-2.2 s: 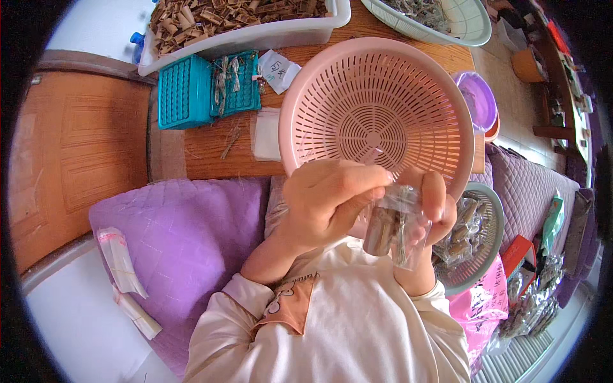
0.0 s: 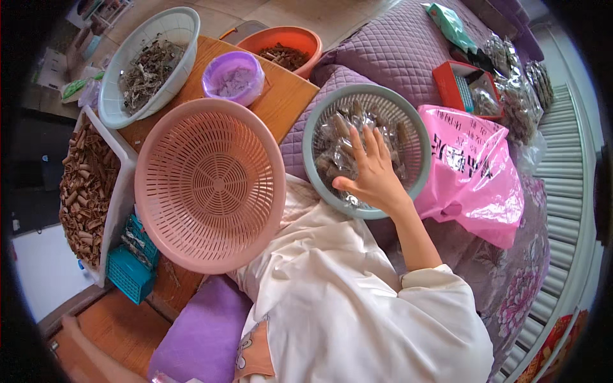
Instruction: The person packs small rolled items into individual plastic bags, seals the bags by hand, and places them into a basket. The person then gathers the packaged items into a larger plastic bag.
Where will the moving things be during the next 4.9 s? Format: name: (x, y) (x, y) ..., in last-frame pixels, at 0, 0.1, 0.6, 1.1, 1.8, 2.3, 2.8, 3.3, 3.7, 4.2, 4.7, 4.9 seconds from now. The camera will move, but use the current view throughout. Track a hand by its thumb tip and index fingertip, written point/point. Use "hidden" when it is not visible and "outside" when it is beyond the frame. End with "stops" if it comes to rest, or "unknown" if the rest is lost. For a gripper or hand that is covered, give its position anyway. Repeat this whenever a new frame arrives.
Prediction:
pink plastic basket: (212, 185) (212, 185) (212, 185) (212, 185) (212, 185) (212, 185) (212, 185) (212, 185) (212, 185) (212, 185) (219, 188) (275, 190)
grey-green basket of packets: (364, 149) (364, 149) (364, 149) (364, 149) (364, 149) (364, 149) (364, 149) (364, 149) (364, 149) (371, 151) (399, 105) (425, 67)
pink plastic shopping bag: (469, 172) (469, 172) (469, 174) (480, 167) (483, 176) (486, 177) (482, 174) (468, 181) stops
large clear zip bag: hidden hidden hidden hidden hidden hidden (537, 196) (428, 109) (297, 156) (213, 245) (224, 226) (254, 227)
left hand: (50, 295)/(49, 296) (44, 270)/(41, 273) (416, 195)/(424, 185) (466, 173)/(476, 169) (507, 139)/(522, 140) (493, 136)/(508, 136) (458, 175)/(472, 170) (339, 146)/(381, 151) (262, 198)/(264, 172) (188, 261)/(170, 258) (199, 256)/(181, 242) (233, 245)/(206, 222)
right hand: (347, 167)/(361, 134) (369, 163)/(385, 128) (500, 224)/(496, 230) (524, 193)/(524, 192) (445, 135)/(460, 124) (470, 141)/(470, 140) (577, 221)/(581, 204) (526, 82)/(522, 66) (385, 73)/(366, 59) (391, 192)/(384, 200) (414, 173)/(402, 170) (447, 143)/(446, 144)

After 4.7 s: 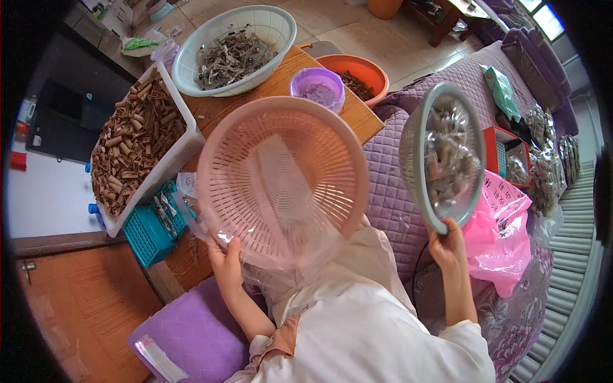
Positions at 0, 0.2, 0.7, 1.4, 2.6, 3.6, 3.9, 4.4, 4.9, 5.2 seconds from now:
pink plastic basket: (283, 183) (337, 199) (420, 210) (425, 206) (461, 161) (366, 192) stops
grey-green basket of packets: (444, 157) (474, 129) (458, 104) (325, 145) (277, 193) stops
large clear zip bag: (268, 220) (300, 228) (354, 247) (275, 300) (306, 294) (254, 178) (220, 152) (201, 170) (180, 153) (172, 174)
left hand: (236, 239)/(220, 222) (276, 239)/(255, 211) (381, 206)/(369, 186) (239, 306)/(249, 305) (255, 321)/(263, 315) (222, 238)/(209, 209) (242, 221)/(230, 201) (216, 211)/(209, 216) (246, 271)/(220, 297) (240, 190)/(221, 164)
right hand: (444, 219)/(433, 214) (478, 197)/(477, 197) (483, 179)/(484, 181) (391, 199)/(385, 193) (468, 213)/(454, 211) (387, 235)/(383, 230) (287, 239)/(277, 200) (282, 173)/(251, 136) (253, 162)/(229, 122) (232, 213)/(197, 191)

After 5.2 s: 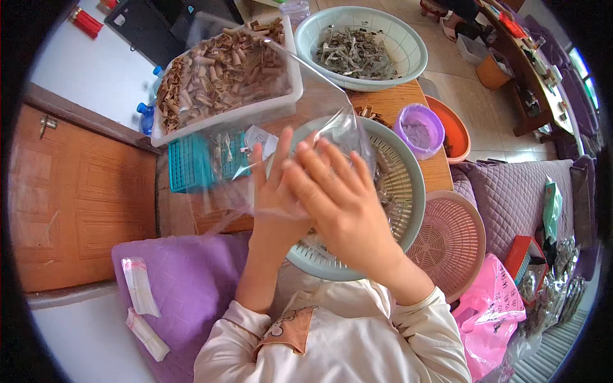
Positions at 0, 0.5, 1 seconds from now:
large clear zip bag: (273, 129) (277, 143) (291, 141)
left hand: (325, 181)/(325, 148) (347, 134)/(345, 92) (288, 117)/(274, 79)
right hand: (314, 199)/(297, 162) (280, 237)/(256, 203) (334, 190)/(323, 156)

